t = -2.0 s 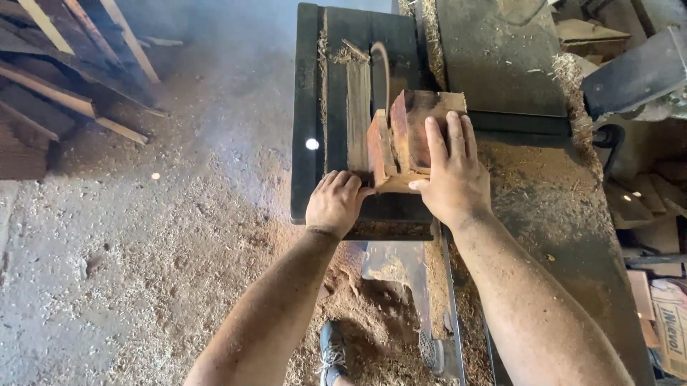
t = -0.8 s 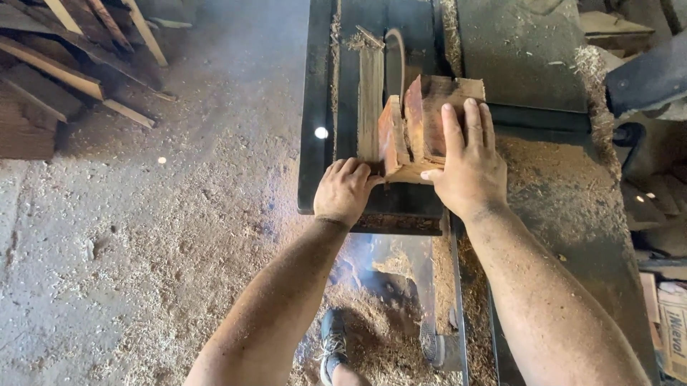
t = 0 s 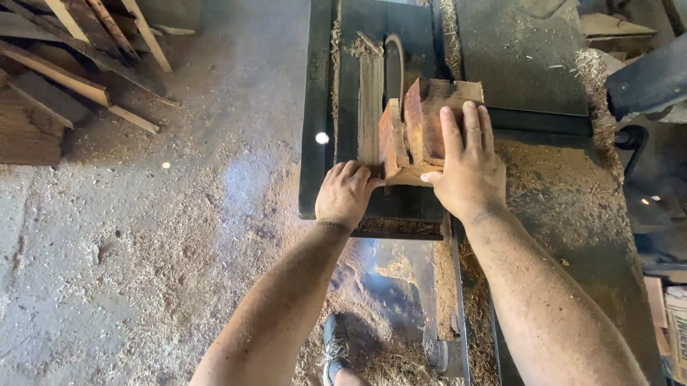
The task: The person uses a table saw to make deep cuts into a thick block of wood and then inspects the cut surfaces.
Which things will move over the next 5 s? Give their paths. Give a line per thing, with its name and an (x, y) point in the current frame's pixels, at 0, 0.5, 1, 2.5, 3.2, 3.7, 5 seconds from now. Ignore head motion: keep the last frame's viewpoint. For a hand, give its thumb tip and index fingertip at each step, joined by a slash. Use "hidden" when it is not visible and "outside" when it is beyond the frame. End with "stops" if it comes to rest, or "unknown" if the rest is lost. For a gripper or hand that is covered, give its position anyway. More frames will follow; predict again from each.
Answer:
thick wood block: (428, 130) (429, 129) (441, 131) (445, 129) (448, 127) stops
left hand: (381, 184)/(365, 179) (382, 183)/(366, 179) (378, 193)/(373, 194) (386, 172)/(389, 176) (399, 168)/(399, 171) (400, 168)/(399, 169) (384, 170)/(376, 171)
right hand: (426, 179)/(447, 109) (428, 179)/(449, 108) (432, 182)/(456, 111) (434, 173)/(454, 112) (433, 172)/(454, 109) (437, 170)/(454, 107) (448, 161)/(455, 101)

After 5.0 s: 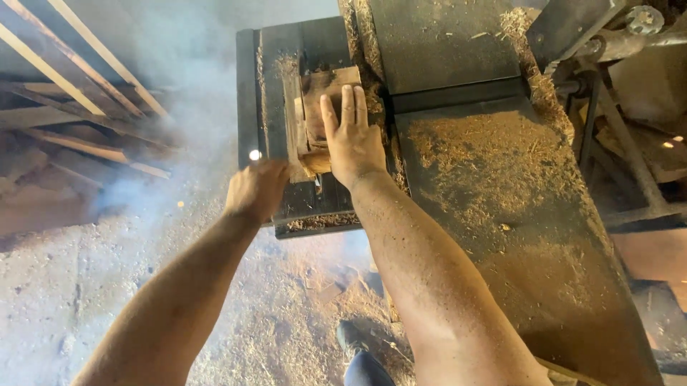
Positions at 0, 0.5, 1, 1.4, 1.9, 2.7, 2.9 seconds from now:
thick wood block: (328, 116) (328, 113) (327, 111) (326, 112) (325, 109) (326, 103) (326, 101)
left hand: (288, 169)/(287, 171) (258, 231)/(244, 211) (273, 231)/(252, 208) (271, 233)/(247, 210) stops
right hand: (343, 149)/(325, 97) (336, 155)/(325, 96) (345, 146)/(324, 94) (344, 145)/(322, 93) (336, 148)/(323, 91) (338, 142)/(323, 84) (334, 141)/(322, 83)

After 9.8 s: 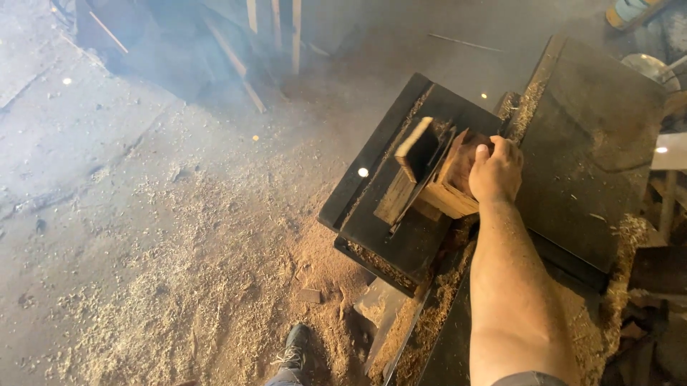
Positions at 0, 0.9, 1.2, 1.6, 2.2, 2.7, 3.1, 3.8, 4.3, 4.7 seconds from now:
thick wood block: (459, 175) (445, 205) (427, 229) (420, 245) (417, 244) (417, 253) stops
thin dark wood slice: (418, 149) (418, 149) (418, 149) (418, 149) (418, 149) (418, 149) (398, 156) (348, 199) (344, 197) (319, 185)
right hand: (483, 147)/(492, 140) (459, 194)/(472, 182) (400, 243)/(434, 237) (374, 273)/(406, 268) (379, 274)/(408, 263) (338, 313)/(380, 337) unknown

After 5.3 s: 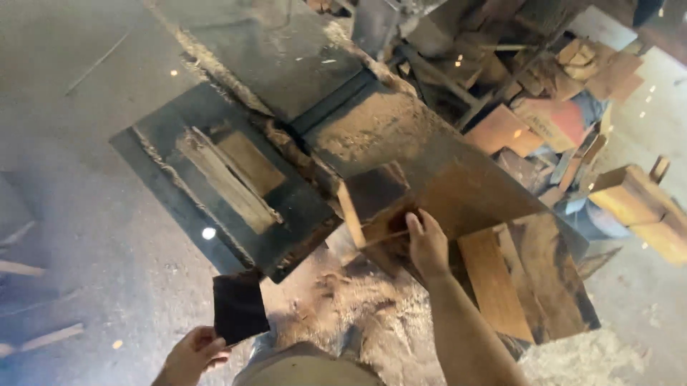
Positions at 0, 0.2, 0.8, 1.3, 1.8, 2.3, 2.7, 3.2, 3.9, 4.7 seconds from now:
thick wood block: (377, 205) (375, 203) (376, 207) (375, 210) (364, 211) (380, 222) (414, 233) (458, 233) (524, 231) (524, 231)
thin dark wood slice: (239, 307) (260, 316) (290, 308) (290, 293) (283, 306) (279, 314) (342, 248) (417, 205) (432, 219) outside
left hand: (221, 338)/(221, 334) (245, 348)/(242, 345) (273, 335)/(271, 331) (265, 322)/(268, 319) (254, 331)/(257, 323) (254, 342)/(259, 335) (325, 281)/(325, 272) (407, 224)/(403, 224) (423, 244)/(419, 235) (420, 321)/(421, 304)
right hand: (412, 215)/(417, 211) (416, 219)/(417, 210) (418, 221)/(420, 210) (395, 225)/(418, 211) (342, 241)/(378, 196) (365, 252)/(398, 203) (399, 271)/(430, 226) (429, 266)/(454, 231) (480, 292)/(499, 259) outside

